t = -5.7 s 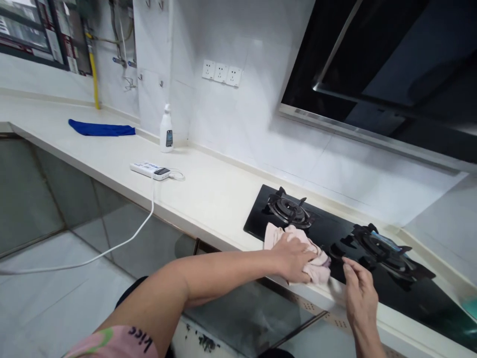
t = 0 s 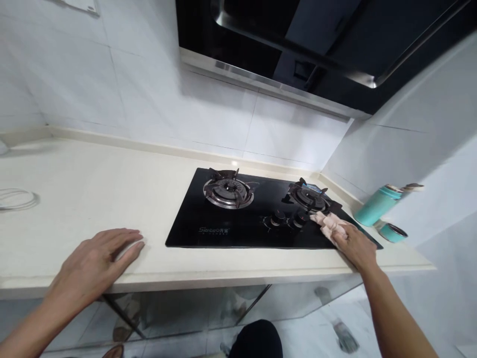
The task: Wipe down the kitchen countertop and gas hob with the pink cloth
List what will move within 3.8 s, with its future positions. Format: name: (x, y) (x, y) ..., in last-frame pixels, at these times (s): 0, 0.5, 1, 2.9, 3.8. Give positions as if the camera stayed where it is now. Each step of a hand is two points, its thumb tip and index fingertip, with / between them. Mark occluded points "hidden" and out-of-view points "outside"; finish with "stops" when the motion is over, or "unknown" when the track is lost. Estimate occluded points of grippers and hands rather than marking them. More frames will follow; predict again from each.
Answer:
pink cloth: (329, 226) (355, 238) (276, 250) hidden (135, 290)
left hand: (139, 244)/(141, 240) (140, 243)/(140, 239) (143, 248)/(151, 243) (113, 244)/(121, 245) (109, 303)/(122, 252)
right hand: (336, 231)/(336, 226) (351, 241)/(356, 234) (272, 262)/(280, 257) unknown

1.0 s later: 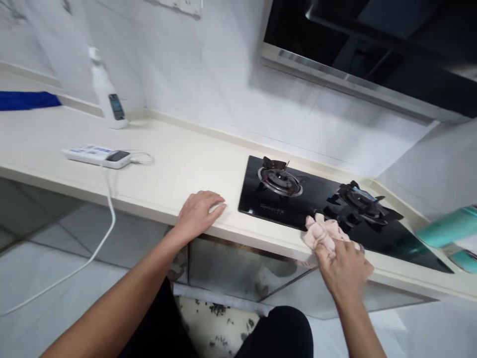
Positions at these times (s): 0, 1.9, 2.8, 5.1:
pink cloth: (325, 236) hidden (220, 230) (192, 222)
left hand: (223, 204)/(224, 202) (202, 196)/(202, 199) (214, 231)/(215, 201) (200, 237)/(196, 209)

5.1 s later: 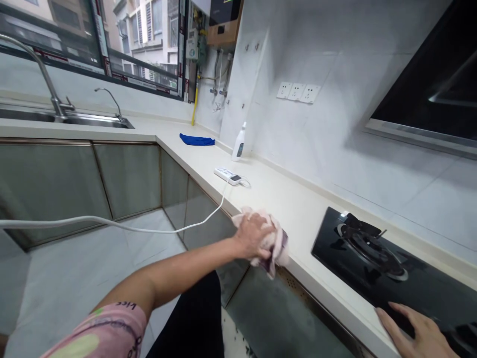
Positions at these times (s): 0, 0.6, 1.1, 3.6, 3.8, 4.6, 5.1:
pink cloth: (267, 239) (293, 263) (212, 192) (308, 217) (301, 233) (265, 199) (296, 255)
left hand: (269, 255)/(273, 230) (295, 284)/(299, 259) (216, 196)/(222, 186) (324, 222)/(319, 214) (317, 240)/(313, 228) (279, 202)/(276, 196) (301, 259)/(305, 246)

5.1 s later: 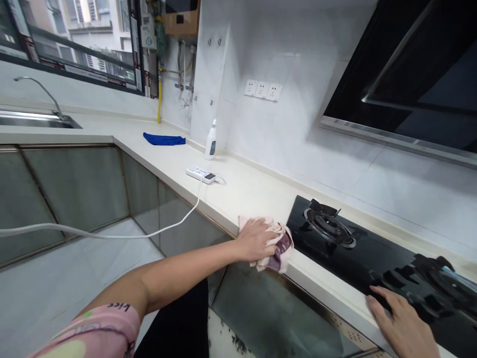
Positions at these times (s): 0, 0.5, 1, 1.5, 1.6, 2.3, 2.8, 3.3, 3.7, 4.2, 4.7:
pink cloth: (270, 244) (209, 202) (216, 211) (287, 260) (307, 273) (320, 289) (262, 235) (387, 332) outside outside (357, 269)
left hand: (274, 247)/(278, 235) (209, 213)/(212, 199) (216, 225)/(223, 207) (291, 278)/(305, 269) (312, 291)/(327, 287) (296, 279)/(297, 249) (248, 207)/(242, 205) (244, 204)/(238, 205) (244, 206)/(239, 207) (245, 206)/(239, 208) (245, 207)/(241, 211)
right hand: (372, 301)/(367, 291) (375, 304)/(369, 292) (371, 301)/(369, 292) (371, 295)/(369, 291) (375, 293)/(371, 291) (306, 290)/(321, 272) (257, 254)/(258, 231) outside/(398, 325) outside unknown

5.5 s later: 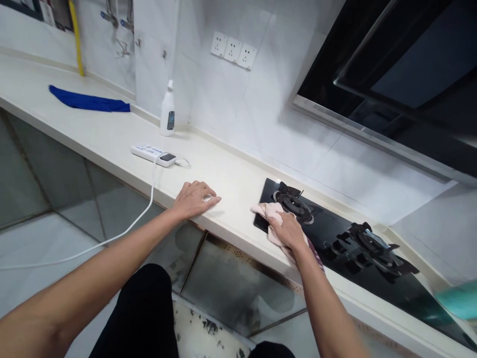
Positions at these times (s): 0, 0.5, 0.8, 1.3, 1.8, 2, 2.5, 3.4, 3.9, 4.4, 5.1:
pink cloth: (277, 223) (237, 224) (285, 248) outside (328, 255) (284, 242) (326, 271) (367, 330) (232, 276) (261, 298) (260, 291)
left hand: (219, 197)/(215, 198) (213, 187)/(208, 191) (212, 189)/(205, 192) (212, 191)/(206, 192) (212, 191)/(207, 193) (211, 191)/(206, 192) (208, 190)/(202, 191) (213, 191)/(206, 191) (210, 192)/(208, 193) (262, 294)/(260, 255) (269, 271)/(274, 262)
right hand: (271, 217)/(273, 214) (223, 228)/(225, 217) (279, 250)/(281, 241) outside/(455, 352) (310, 242)/(314, 239) (262, 232)/(266, 227) (330, 269)/(330, 267) (362, 312)/(355, 304) (243, 278)/(244, 262) (278, 285)/(264, 278) (285, 285)/(271, 268)

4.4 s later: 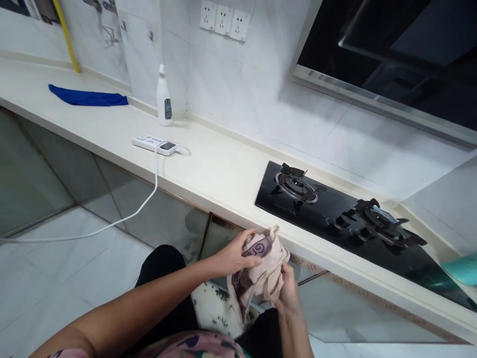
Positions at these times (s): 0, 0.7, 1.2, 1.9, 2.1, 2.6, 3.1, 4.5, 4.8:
pink cloth: (262, 268) (261, 262) (283, 259) (281, 249) (290, 218) (307, 187) (271, 207) (263, 201) (261, 201)
left hand: (262, 264)/(261, 232) (268, 244)/(273, 237) (255, 230)/(259, 224) (248, 204)/(250, 211) (268, 155)/(267, 164) (265, 146)/(256, 155) (241, 177)/(237, 175) (228, 179)/(229, 182) (224, 178)/(223, 180)
right hand: (279, 257)/(266, 253) (284, 256)/(272, 243) (337, 254)/(336, 256) (361, 231)/(354, 232) (383, 185)/(378, 187) (377, 182)/(369, 181) (321, 208)/(322, 207) (248, 206)/(250, 192) (256, 208)/(256, 199)

